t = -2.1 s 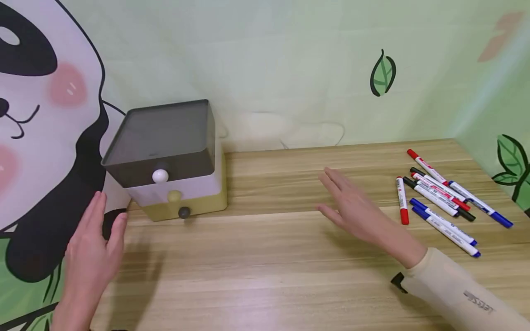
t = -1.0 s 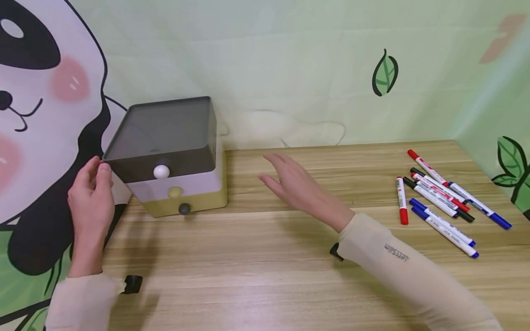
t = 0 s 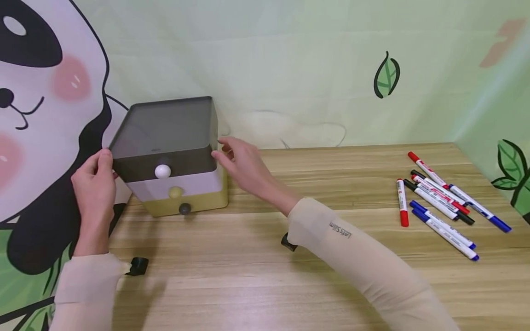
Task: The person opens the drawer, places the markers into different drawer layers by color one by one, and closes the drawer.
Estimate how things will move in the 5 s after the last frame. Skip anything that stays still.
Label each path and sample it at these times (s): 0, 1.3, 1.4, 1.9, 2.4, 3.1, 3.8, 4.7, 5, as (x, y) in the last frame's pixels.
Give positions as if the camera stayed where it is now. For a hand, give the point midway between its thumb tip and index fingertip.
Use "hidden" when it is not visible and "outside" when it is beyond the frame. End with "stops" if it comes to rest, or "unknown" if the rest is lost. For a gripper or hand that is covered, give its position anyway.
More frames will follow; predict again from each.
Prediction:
three-tier plastic drawer box: (170, 155) (185, 158) (188, 159) (201, 162) (213, 163) (233, 163) (259, 162) (284, 160) (290, 158)
gray drawer with white knob: (163, 165) (181, 169) (183, 170) (198, 175) (212, 178) (232, 178) (258, 176) (285, 174) (292, 172)
left hand: (122, 153) (134, 157) (137, 157) (149, 160) (163, 160) (183, 157) (210, 151) (237, 150) (243, 148)
right hand: (217, 149) (222, 154) (224, 155) (240, 159) (253, 161) (273, 165) (299, 164) (326, 160) (332, 159)

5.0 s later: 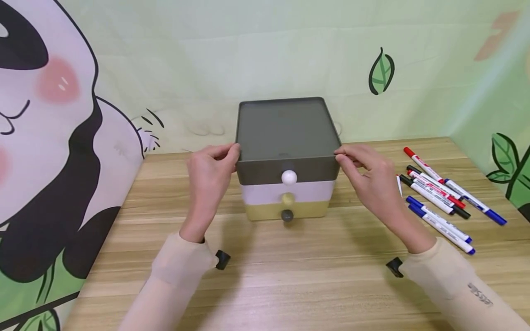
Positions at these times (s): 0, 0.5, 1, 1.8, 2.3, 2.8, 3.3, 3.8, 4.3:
three-tier plastic drawer box: (287, 157) (294, 154) (299, 151) stops
gray drawer with white knob: (288, 171) (295, 167) (302, 162) (302, 162) (302, 163) (302, 162) (302, 162) (303, 165) (303, 172)
left hand: (239, 147) (246, 144) (252, 139) stops
right hand: (329, 157) (335, 153) (340, 147) (341, 147) (310, 167) (296, 167) (293, 167) (294, 168) (295, 180)

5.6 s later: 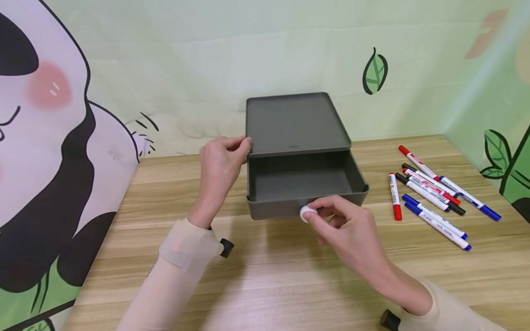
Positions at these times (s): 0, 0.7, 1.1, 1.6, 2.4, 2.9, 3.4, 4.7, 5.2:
gray drawer with white knob: (305, 186) (308, 194) (308, 197) (309, 202) stops
right hand: (299, 210) (304, 227) (304, 235) (304, 246) (306, 250) (310, 249) (336, 242) (399, 186) (390, 184)

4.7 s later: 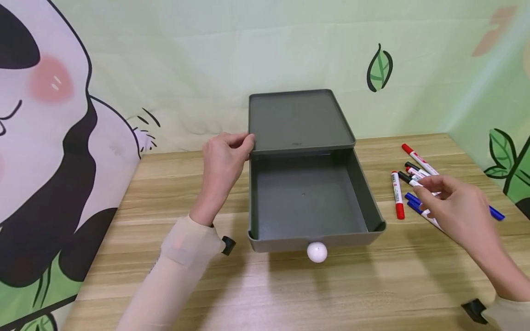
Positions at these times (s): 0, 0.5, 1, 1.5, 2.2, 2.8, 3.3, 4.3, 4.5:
red-capped white marker: (397, 195) (397, 195) (397, 195) (396, 195) (393, 194) (394, 195) (402, 188) (412, 179) (403, 183)
right hand: (402, 185) (393, 183) (386, 188) (383, 192) (382, 198) (380, 201) (386, 194) (389, 181) (381, 187)

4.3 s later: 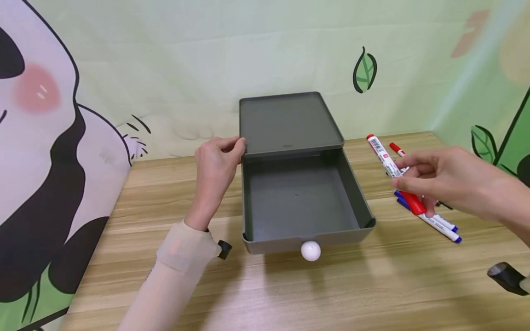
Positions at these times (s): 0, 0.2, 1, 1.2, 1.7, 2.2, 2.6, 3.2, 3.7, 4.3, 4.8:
red-capped white marker: (396, 175) (386, 178) (358, 186) (349, 187) (333, 190) (321, 187) (270, 202) stops
right hand: (377, 179) (370, 184) (343, 189) (335, 190) (321, 190) (310, 186) (310, 184) (315, 180) (345, 157) (390, 147) (415, 143)

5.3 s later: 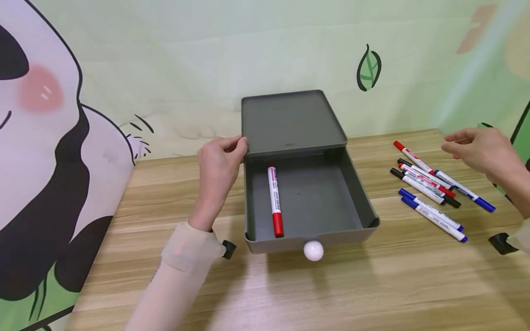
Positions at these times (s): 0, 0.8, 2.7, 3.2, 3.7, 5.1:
red-capped white marker: (412, 156) (412, 156) hidden (412, 145) (411, 149) (407, 162)
right hand: (430, 143) (417, 147) unknown

